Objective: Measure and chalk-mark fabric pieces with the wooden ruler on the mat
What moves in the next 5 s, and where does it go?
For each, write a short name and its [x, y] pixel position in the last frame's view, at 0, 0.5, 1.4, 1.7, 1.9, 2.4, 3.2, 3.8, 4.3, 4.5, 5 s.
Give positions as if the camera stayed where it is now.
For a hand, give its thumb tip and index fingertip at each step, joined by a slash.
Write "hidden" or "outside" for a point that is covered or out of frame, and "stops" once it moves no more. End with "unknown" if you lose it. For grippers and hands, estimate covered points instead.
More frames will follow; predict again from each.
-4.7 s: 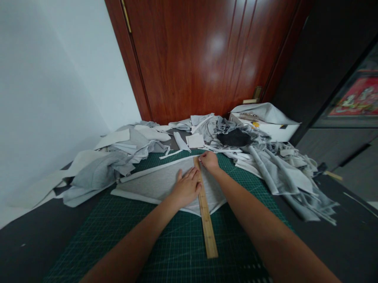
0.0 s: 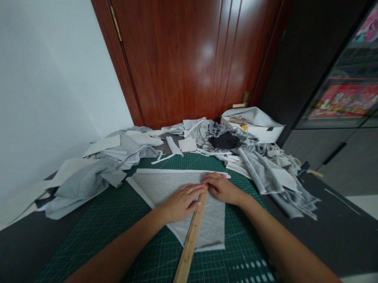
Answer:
wooden ruler: [196, 224] [182, 226] [164, 208] [160, 198] [161, 198] [162, 203] [150, 218] [149, 215] [144, 189] [150, 189] [151, 191]
long tapered grey fabric piece: [180, 200] [179, 203] [179, 200] [183, 199] [184, 200] [184, 201] [173, 209] [169, 207] [170, 195] [172, 196] [169, 195]
left hand: [199, 203]/[207, 190] [166, 186]/[169, 179] [194, 183]/[202, 178] [201, 185]/[210, 186] [194, 187]/[202, 183] [188, 201]/[199, 190] [149, 204]/[157, 190] [133, 198]/[137, 191] [146, 169]/[149, 172] [150, 171]/[153, 171] [149, 184]/[156, 181]
right hand: [212, 189]/[201, 185] [208, 191]/[199, 188] [198, 201]/[198, 199] [194, 205]/[194, 198] [195, 206]/[195, 199] [216, 188]/[209, 190] [200, 199]/[199, 201] [217, 184]/[212, 185] [203, 207]/[203, 210] [201, 198]/[197, 200] [189, 180]/[188, 174]

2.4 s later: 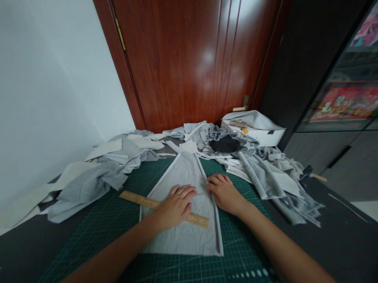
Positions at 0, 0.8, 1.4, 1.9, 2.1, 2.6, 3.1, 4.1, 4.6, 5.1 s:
wooden ruler: [162, 208] [149, 222] [149, 220] [144, 193] [151, 194] [152, 195] [163, 198] [187, 191] [193, 186] [204, 192]
long tapered grey fabric piece: [184, 206] [173, 214] [169, 212] [170, 200] [172, 200] [169, 199] [170, 200] [161, 196] stops
left hand: [188, 205]/[199, 195] [149, 209]/[157, 194] [134, 202]/[137, 195] [147, 173]/[150, 175] [150, 175]/[154, 175] [149, 188]/[156, 185] [160, 192]/[171, 185] [198, 177]/[202, 171] [197, 175]/[202, 169] [200, 178]/[204, 170]
right hand: [216, 192]/[209, 194] [200, 203]/[199, 206] [217, 188]/[212, 189] [203, 212]/[203, 215] [200, 203]/[197, 205] [189, 184]/[188, 178] unknown

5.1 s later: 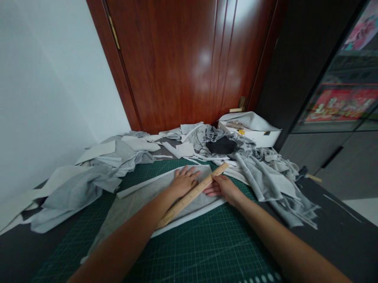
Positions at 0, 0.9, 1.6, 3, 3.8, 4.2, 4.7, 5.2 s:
wooden ruler: [201, 196] [224, 210] [222, 207] [219, 209] [217, 211] [213, 213] [215, 215] [212, 213]
long tapered grey fabric piece: [155, 200] [155, 200] [157, 203] [171, 206] [169, 199] stops
left hand: [197, 181]/[201, 172] [198, 183]/[197, 172] [214, 226]/[220, 215] outside/[233, 252] [204, 189]/[206, 178] [205, 191]/[205, 180] [213, 194]/[208, 180] [210, 195]/[209, 183]

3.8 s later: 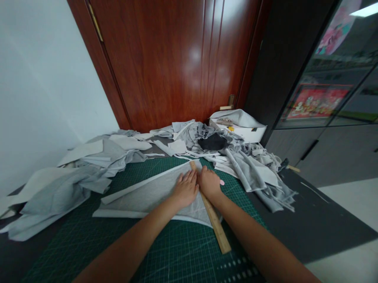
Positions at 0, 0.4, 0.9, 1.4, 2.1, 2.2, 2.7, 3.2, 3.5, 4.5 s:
wooden ruler: [209, 204] [205, 206] [206, 208] [203, 207] [200, 209] stops
pink tailor's chalk: [222, 182] [222, 182] [222, 182] [222, 182] [222, 182] [222, 182] [222, 182] [220, 180] [213, 175] [194, 165]
left hand: [197, 185]/[197, 174] [197, 186]/[197, 176] [205, 189]/[199, 176] [202, 190]/[200, 178] [198, 191]/[197, 180] [198, 191]/[197, 179] [199, 191]/[197, 178] [199, 190]/[195, 175] [195, 186]/[196, 176] [196, 185]/[195, 176]
right hand: [201, 172]/[203, 173] [201, 177]/[200, 177] [212, 205]/[207, 196] [213, 205]/[207, 196] [213, 204]/[207, 196] [214, 204]/[207, 196] [213, 202]/[208, 194] [222, 179]/[222, 179] [213, 174]/[213, 174] [195, 165]/[195, 165]

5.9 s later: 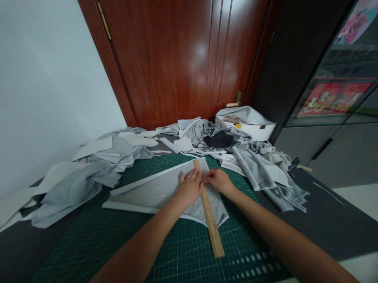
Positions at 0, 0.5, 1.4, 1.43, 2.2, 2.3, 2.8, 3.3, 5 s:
wooden ruler: [207, 206] [207, 206] [207, 206] [207, 206] [207, 206] [207, 206] [212, 204] [221, 197] [206, 184]
pink tailor's chalk: [205, 181] [210, 196] [219, 178] [220, 176] stops
long tapered grey fabric piece: [168, 192] [168, 192] [168, 192] [168, 192] [168, 192] [168, 192] [168, 192] [167, 193] [193, 184]
left hand: [201, 182]/[202, 173] [201, 182]/[201, 172] [201, 182]/[202, 173] [201, 182]/[202, 173] [199, 181]/[200, 170] [197, 182]/[199, 169] [191, 181]/[194, 176] [186, 178]/[189, 180] [213, 185]/[216, 185]
right hand: [207, 179]/[206, 180] [211, 196]/[210, 197] [219, 177]/[218, 178] [220, 175]/[219, 176] [213, 173]/[213, 173] [205, 179]/[207, 180] [205, 189]/[204, 179] [211, 184]/[209, 176] unknown

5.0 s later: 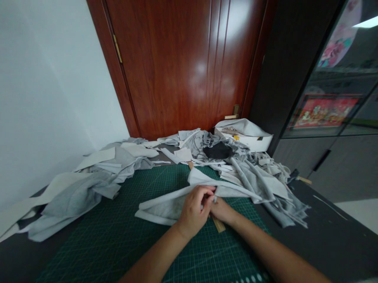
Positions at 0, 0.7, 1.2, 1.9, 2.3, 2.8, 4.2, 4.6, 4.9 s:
long tapered grey fabric piece: [192, 197] [261, 165] [251, 169] [252, 172] stops
short grey fabric piece: hidden hidden hidden hidden [118, 165] [117, 165] [181, 157] [194, 182] [193, 189]
left hand: [211, 197]/[214, 197] [206, 197]/[211, 193] [202, 195]/[207, 188] [193, 189]/[197, 183] [157, 179]/[161, 173] [118, 169]/[119, 167] [169, 153]/[168, 151] [183, 197]/[190, 184] [156, 194]/[166, 190]

